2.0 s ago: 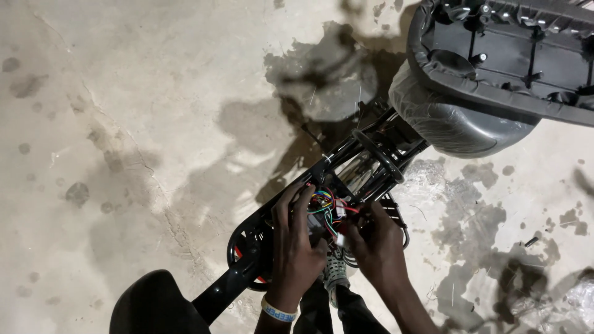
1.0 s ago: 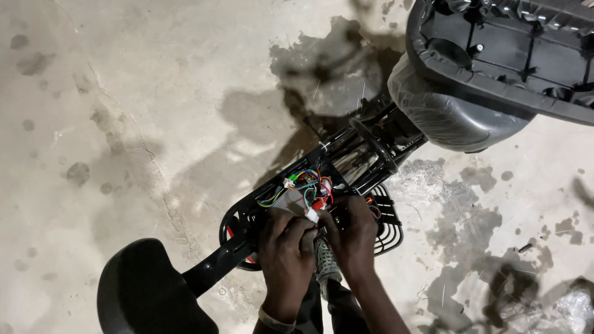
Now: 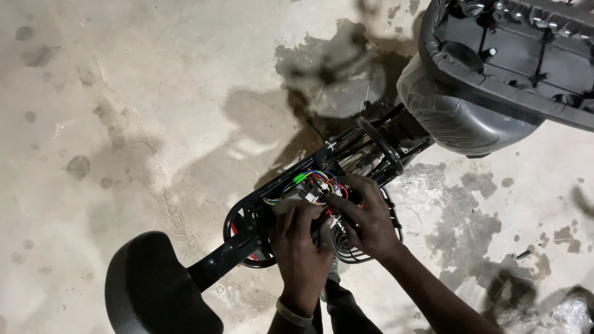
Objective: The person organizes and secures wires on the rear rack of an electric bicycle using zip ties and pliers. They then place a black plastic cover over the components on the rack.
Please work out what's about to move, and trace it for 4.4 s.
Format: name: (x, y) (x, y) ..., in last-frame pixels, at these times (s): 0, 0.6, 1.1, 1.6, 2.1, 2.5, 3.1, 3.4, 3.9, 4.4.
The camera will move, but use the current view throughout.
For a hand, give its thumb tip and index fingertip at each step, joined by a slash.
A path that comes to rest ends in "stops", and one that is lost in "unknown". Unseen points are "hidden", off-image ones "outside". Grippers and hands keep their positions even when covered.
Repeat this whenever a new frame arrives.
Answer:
silver controller box with colored wires: (303, 195) (296, 197) (302, 194) (301, 200) (318, 191) (323, 193) (324, 193) (320, 189) (296, 199) (290, 207)
left hand: (328, 216)/(320, 211) (321, 219)/(322, 221) (307, 213)/(302, 198) (291, 219)/(303, 202) (314, 196)/(322, 171) (318, 199)/(326, 179) (311, 210)/(327, 178) (309, 214)/(328, 181) (276, 194)/(279, 184) (269, 201)/(265, 198)
right hand: (338, 214)/(329, 195) (332, 216)/(322, 198) (320, 206)/(321, 187) (312, 221)/(322, 196) (322, 233)/(324, 191) (303, 248)/(322, 195) (322, 235)/(317, 206) (324, 248)/(323, 190) (293, 256)/(325, 198) (299, 257)/(312, 215)

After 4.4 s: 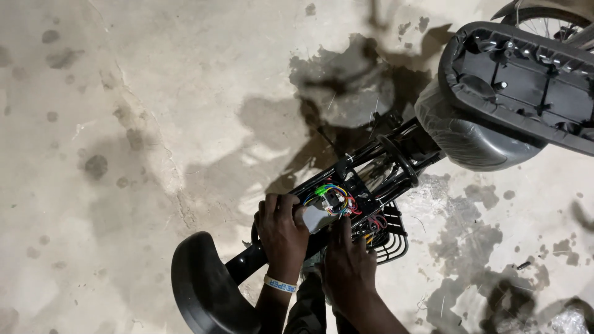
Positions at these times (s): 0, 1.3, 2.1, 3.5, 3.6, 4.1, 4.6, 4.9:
silver controller box with colored wires: (318, 212) (324, 206) (328, 208) (338, 201) (336, 201) (336, 207) (326, 208) (328, 207)
left hand: (302, 207)/(299, 203) (325, 182)/(322, 182) (319, 187)/(331, 179) (332, 196)/(337, 181) (332, 192)/(334, 183) (325, 204)/(327, 185) (315, 199)/(319, 194) (316, 199)/(324, 184)
right hand: (324, 259)/(336, 220) (334, 202)/(353, 198) (346, 186)/(353, 171) (357, 231)/(361, 217) (358, 226)/(357, 197) (367, 206)/(357, 203) (352, 203)/(345, 180) (358, 209)/(346, 173)

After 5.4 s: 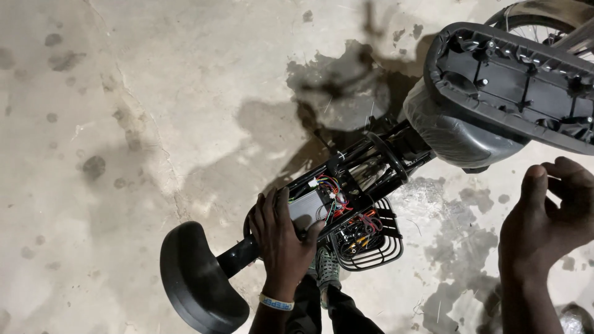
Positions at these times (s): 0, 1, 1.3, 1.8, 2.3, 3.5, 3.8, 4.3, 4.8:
black padded seat cover: (520, 88) (520, 88) (520, 88) (520, 88) (520, 88) (520, 88) (520, 88) (523, 85) (534, 86)
left hand: (319, 219)/(286, 187) (323, 233)/(322, 220) (318, 226)/(321, 213) (327, 227)/(326, 221) (323, 227)/(323, 220) (314, 221)/(304, 202) (336, 232)/(320, 206) (313, 249)/(311, 239) (313, 245)/(312, 235)
right hand: (534, 168)/(548, 169) (342, 219)/(343, 212) (346, 227)/(348, 222) (336, 218)/(340, 217) (339, 237)/(337, 219) (431, 208)/(440, 188) (592, 150)/(554, 163) outside/(577, 127) (539, 147)/(555, 142)

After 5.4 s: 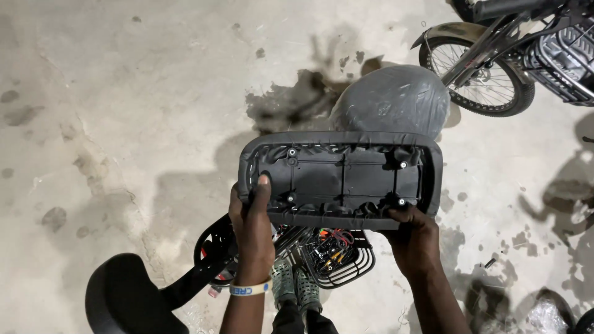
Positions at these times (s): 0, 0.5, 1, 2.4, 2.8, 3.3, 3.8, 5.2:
black padded seat cover: (341, 180) (319, 188) (371, 216) (245, 195) (244, 221) (236, 219) (243, 227) (248, 176)
left hand: (265, 183)/(263, 177) (251, 214)/(245, 201) (294, 263)/(303, 261) (131, 260)/(148, 228) (156, 266)/(159, 249) (158, 254)/(156, 241) (196, 260)/(175, 248) (226, 248)/(222, 242)
right hand: (395, 214)/(391, 206) (394, 203)/(391, 191) (436, 208)/(426, 205) (328, 156)/(316, 154) (302, 167)/(306, 166) (278, 173)/(282, 167) (287, 209)/(286, 182) (285, 180)/(302, 163)

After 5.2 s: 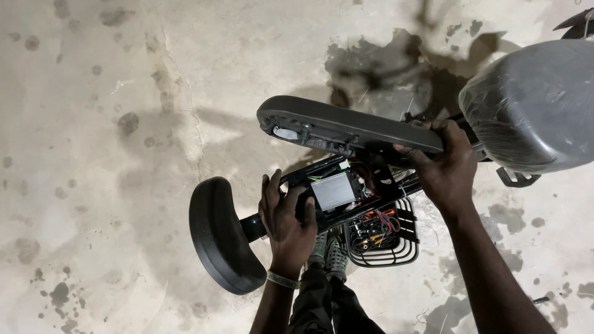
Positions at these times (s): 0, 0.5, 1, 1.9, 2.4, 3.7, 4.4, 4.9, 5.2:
black padded seat cover: (351, 130) (355, 117) (355, 123) (360, 101) (355, 119) (342, 184) (340, 184) (338, 182) (331, 179)
left hand: (309, 200)/(305, 192) (307, 209)/(306, 194) (303, 206)/(306, 189) (303, 215)/(305, 194) (299, 196)/(285, 184) (301, 217)/(277, 201) (307, 192)/(273, 177) (309, 189)/(279, 173) (307, 183)/(279, 169)
right hand: (395, 146)/(423, 131) (403, 139)/(429, 129) (404, 141)/(429, 131) (419, 133)/(438, 135) (409, 150)/(433, 140) (376, 193)/(403, 144) (368, 180)/(399, 144) (381, 148)/(420, 138) (380, 151)/(402, 141)

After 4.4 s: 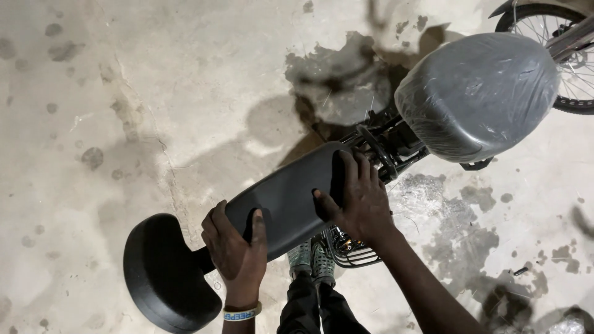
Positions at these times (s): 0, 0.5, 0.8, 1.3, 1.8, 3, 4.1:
black padded seat cover: (290, 200) (289, 198) (281, 196) (291, 198) (291, 189) (286, 192) (297, 190)
left hand: (258, 213)/(224, 202) (260, 210)/(229, 197) (256, 205)/(228, 194) (253, 203)/(224, 188) (257, 199)/(228, 186) (235, 191)/(222, 178) (260, 184)/(236, 178)
right hand: (315, 193)/(341, 153) (326, 158)/(364, 143) (325, 162)/(346, 149) (329, 160)/(352, 143) (333, 155)/(349, 141) (348, 134)/(348, 135) (345, 140)/(368, 150)

